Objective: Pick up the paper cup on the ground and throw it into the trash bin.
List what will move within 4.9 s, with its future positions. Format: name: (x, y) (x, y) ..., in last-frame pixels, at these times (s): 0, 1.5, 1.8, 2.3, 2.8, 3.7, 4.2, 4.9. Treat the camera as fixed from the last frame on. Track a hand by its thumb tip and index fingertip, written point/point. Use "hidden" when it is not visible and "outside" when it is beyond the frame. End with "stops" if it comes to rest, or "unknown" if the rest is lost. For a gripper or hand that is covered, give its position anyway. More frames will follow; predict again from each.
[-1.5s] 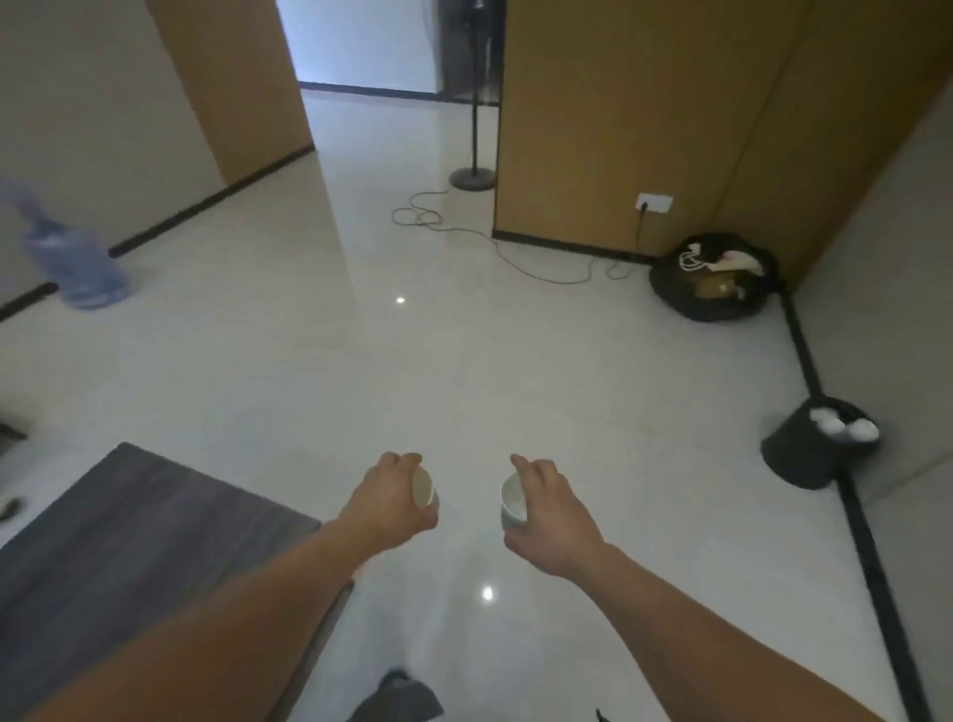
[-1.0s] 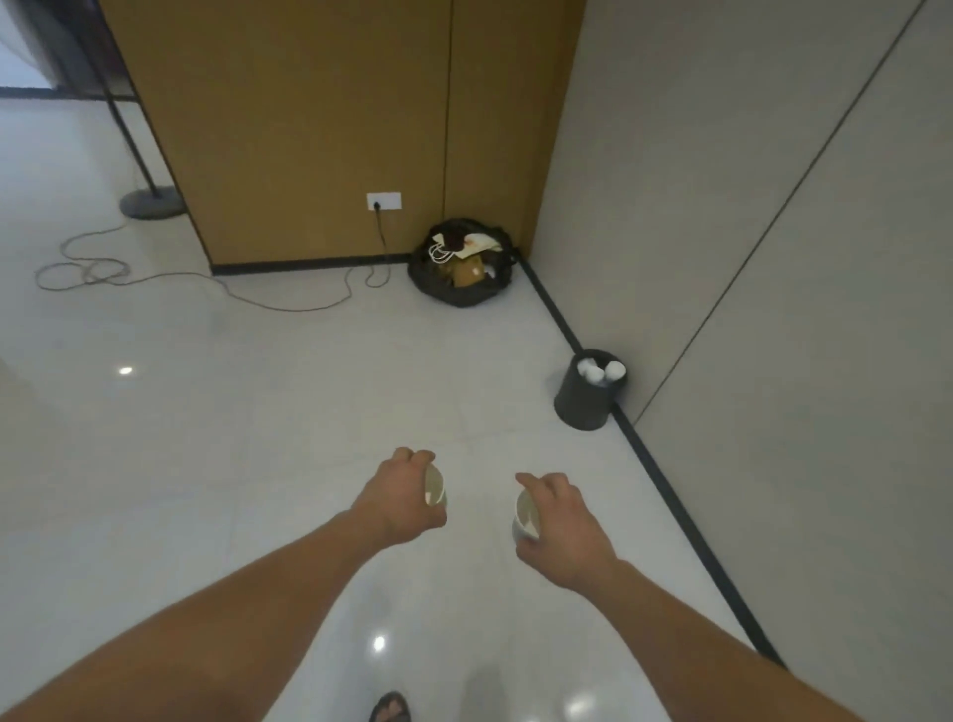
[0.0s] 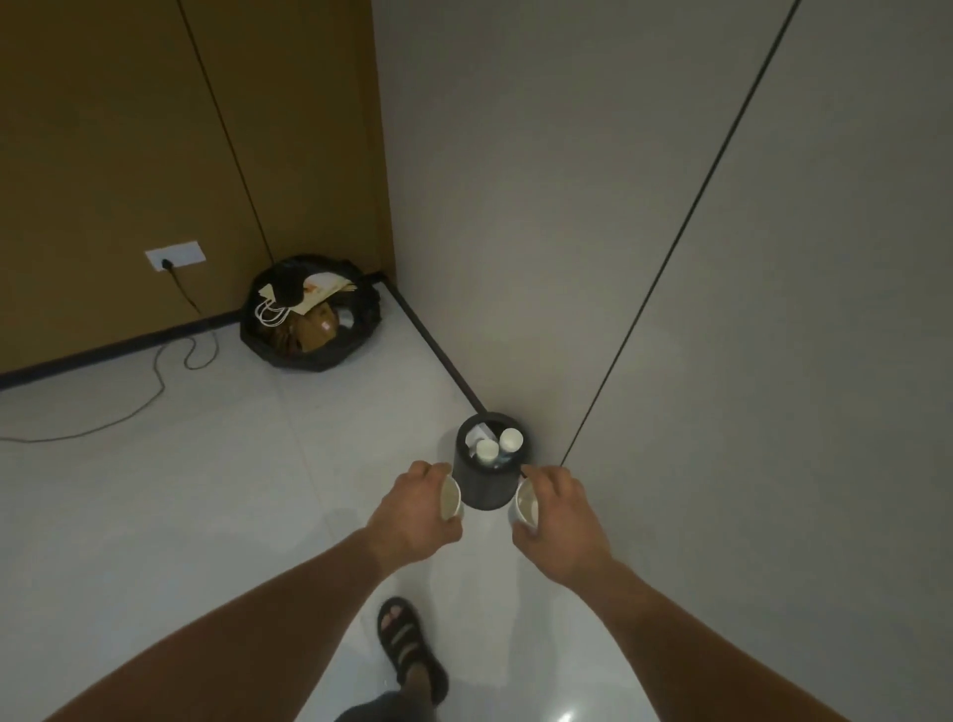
white paper cup: (448, 497) (492, 444) (494, 452) (485, 452) (485, 452) hidden hidden hidden
blue and white paper cup: (526, 505) (510, 440) (506, 445) (501, 427) hidden hidden hidden hidden
left hand: (462, 522)/(448, 465) (496, 452)/(491, 433) (499, 464)/(492, 442) (486, 441)/(471, 413) (442, 392)/(413, 367) (414, 626)/(332, 688) unknown
right hand: (516, 523)/(525, 464) (506, 454)/(511, 426) (495, 455)/(506, 429) (497, 447)/(501, 406) (453, 399)/(448, 370) (407, 567)/(334, 551) outside unknown

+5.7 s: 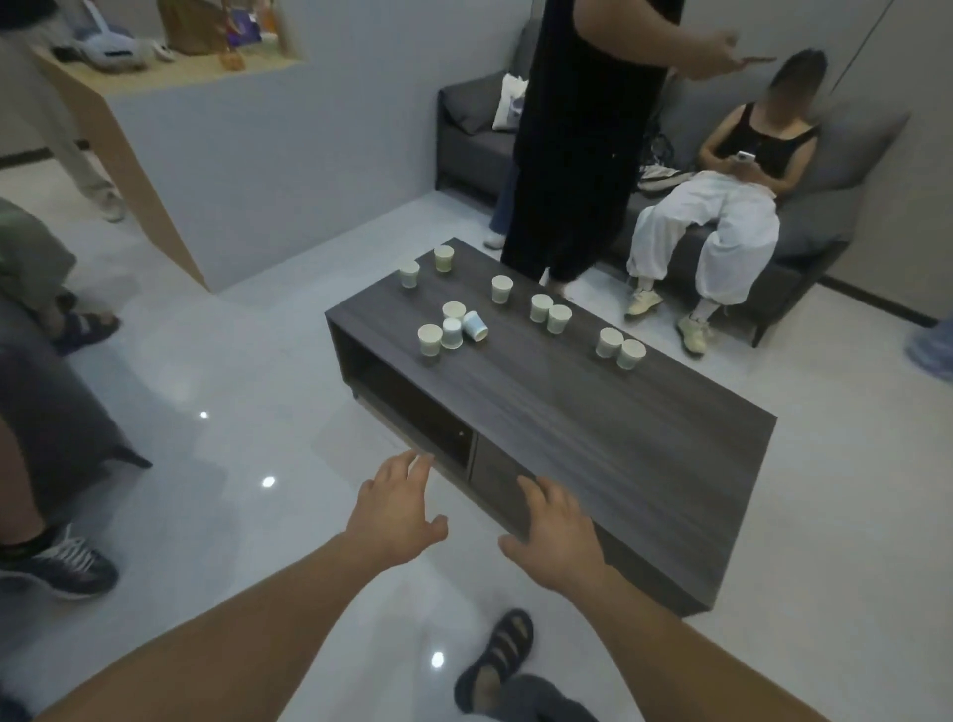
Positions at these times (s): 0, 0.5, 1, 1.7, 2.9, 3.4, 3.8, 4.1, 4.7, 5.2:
white paper cup: (430, 339) (430, 339) (430, 339) (419, 336) (395, 277) (416, 257) (479, 311) (555, 448) outside outside
blue and white paper cup: (451, 333) (451, 333) (451, 333) (451, 333) (436, 303) (446, 304) (492, 383) (550, 549) outside hidden
left hand: (449, 512)/(427, 450) (437, 358)/(415, 321) (396, 306)/(388, 282) (409, 337)/(403, 320) (401, 282)/(394, 262) (409, 263)/(421, 239) (463, 316)/(493, 293) (531, 455)/(585, 431) outside unknown
right hand: (499, 532)/(524, 471) (466, 362)/(481, 327) (423, 317)/(438, 295) (408, 331)/(425, 321) (428, 287)/(439, 281) (423, 285)/(449, 285) (475, 353)/(512, 361) (527, 515)/(579, 537) outside unknown

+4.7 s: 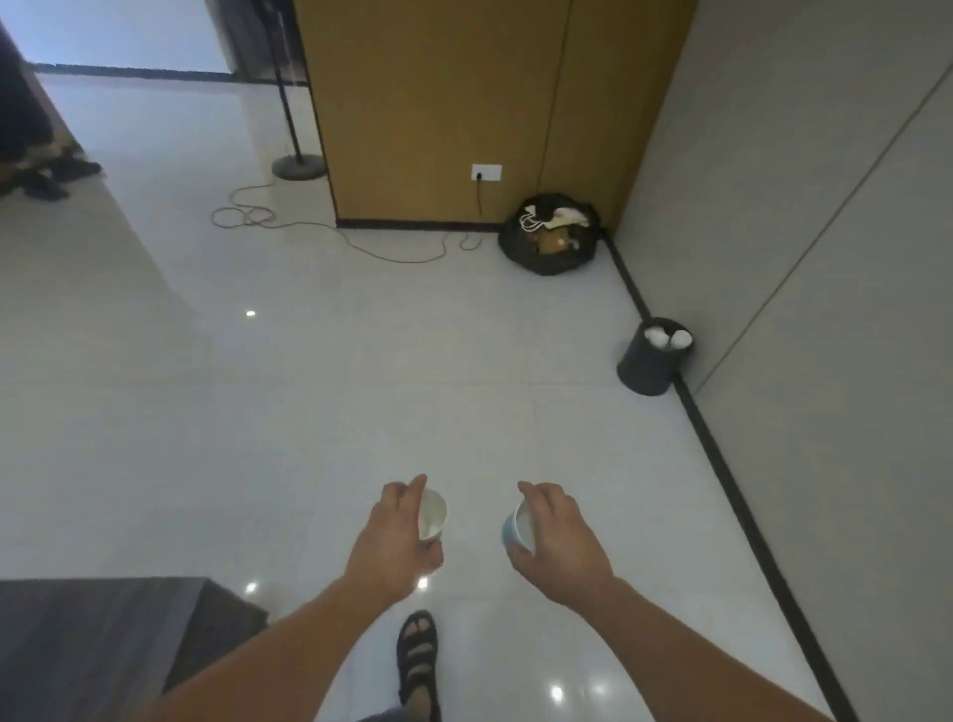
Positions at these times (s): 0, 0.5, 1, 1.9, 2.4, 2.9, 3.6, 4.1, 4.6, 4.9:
white paper cup: (430, 514) (558, 360) (660, 280) (713, 231) (678, 292) (667, 336) (664, 298) hidden hidden hidden
blue and white paper cup: (520, 527) (613, 412) (702, 324) (737, 262) (701, 312) (679, 342) (677, 298) hidden hidden hidden
left hand: (443, 536)/(419, 471) (559, 383)/(557, 340) (658, 303)/(658, 270) (713, 243)/(712, 226) (680, 299)/(675, 287) (673, 341)/(665, 331) (659, 297)/(647, 281) (648, 240)/(625, 225) (641, 255)/(608, 247) (639, 299)/(606, 299)
right hand: (507, 541)/(519, 482) (603, 404)/(624, 372) (698, 320)/(715, 296) (730, 257)/(747, 245) (695, 311)/(707, 303) (668, 346)/(685, 331) (668, 308)/(675, 289) (656, 248)/(651, 232) (641, 248)/(614, 234) (631, 286)/(594, 272)

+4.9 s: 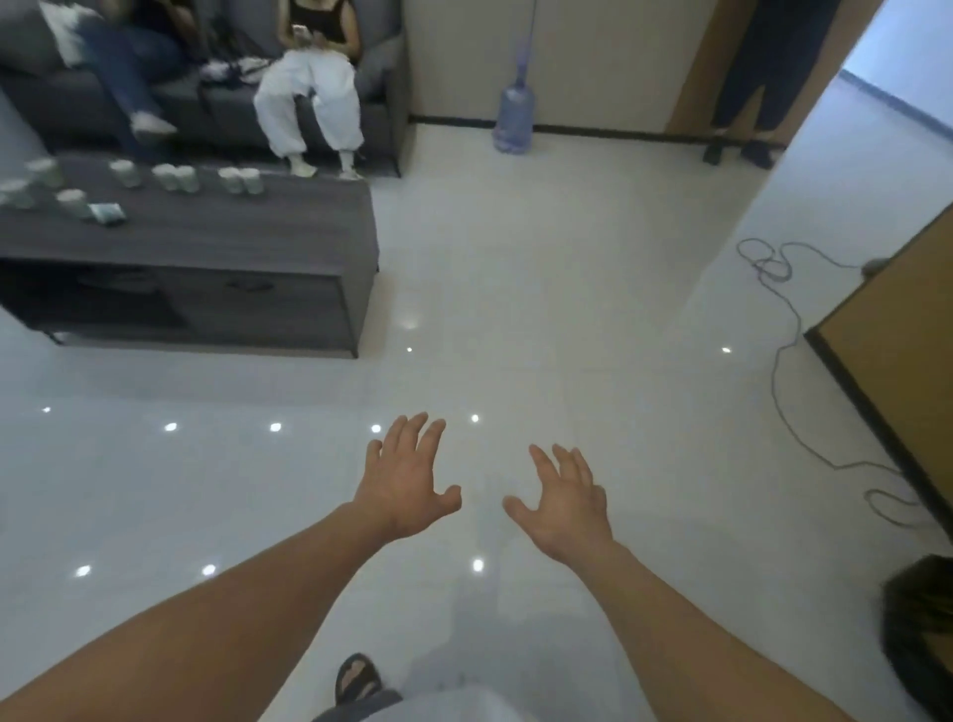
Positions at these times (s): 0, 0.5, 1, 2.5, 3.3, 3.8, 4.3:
blue and white paper cup: (107, 214) (107, 214) (107, 214) (107, 214) (102, 211) (75, 219) (26, 213)
left hand: (460, 482)/(437, 413) (251, 410)/(217, 361) (150, 303)/(106, 273) (29, 154)/(2, 141) (58, 199)/(54, 197) (67, 205)/(68, 208) (27, 201)/(15, 201)
right hand: (506, 492)/(535, 440) (290, 403)/(312, 355) (179, 292)/(188, 259) (59, 164)/(66, 147) (97, 210)/(103, 194) (60, 211)/(75, 209) (69, 208)/(62, 204)

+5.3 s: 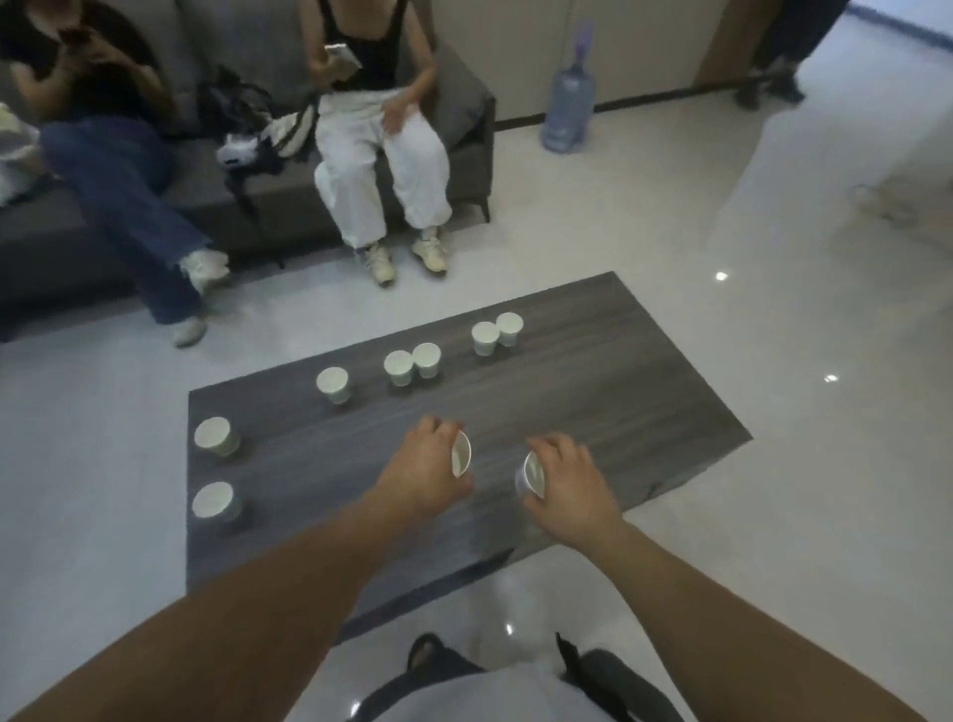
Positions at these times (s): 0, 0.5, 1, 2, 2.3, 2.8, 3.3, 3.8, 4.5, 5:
blue and white paper cup: (460, 454) outside outside outside outside outside outside outside outside outside
blue and white paper cup: (530, 475) outside outside outside outside outside outside outside outside hidden
left hand: (474, 476)/(461, 418) (944, 624)/(944, 551) outside outside outside outside outside outside outside outside
right hand: (523, 490)/(527, 438) outside outside outside outside outside outside outside outside outside

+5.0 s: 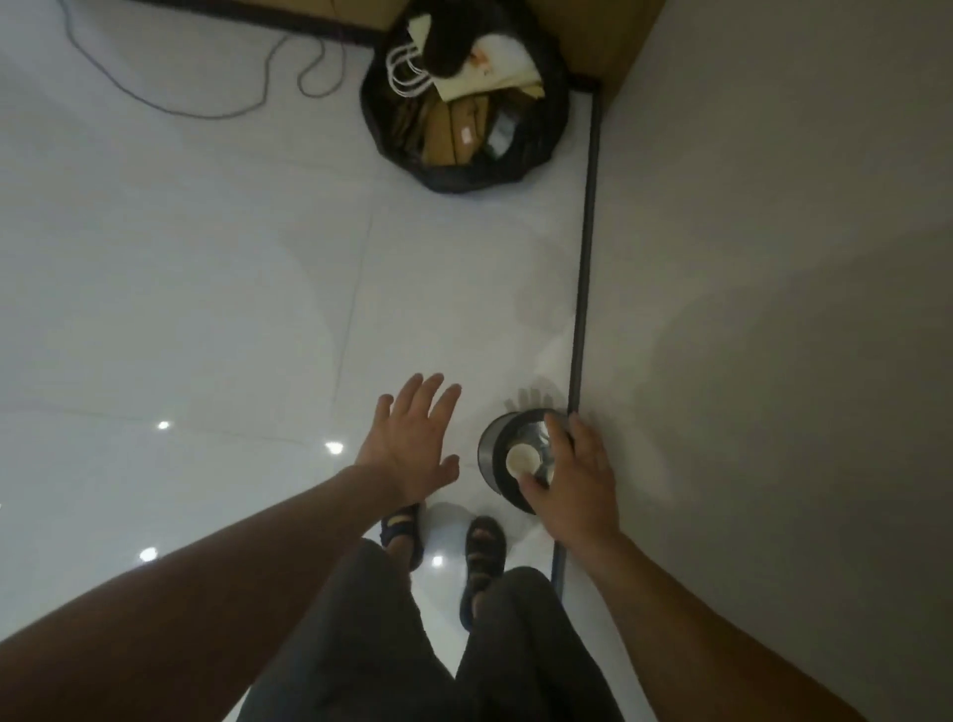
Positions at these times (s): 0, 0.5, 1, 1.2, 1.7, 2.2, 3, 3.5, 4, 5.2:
left hand: (462, 454)/(454, 377) outside/(185, 650) outside outside unknown
right hand: (516, 469)/(549, 412) (369, 651)/(368, 536) outside outside unknown

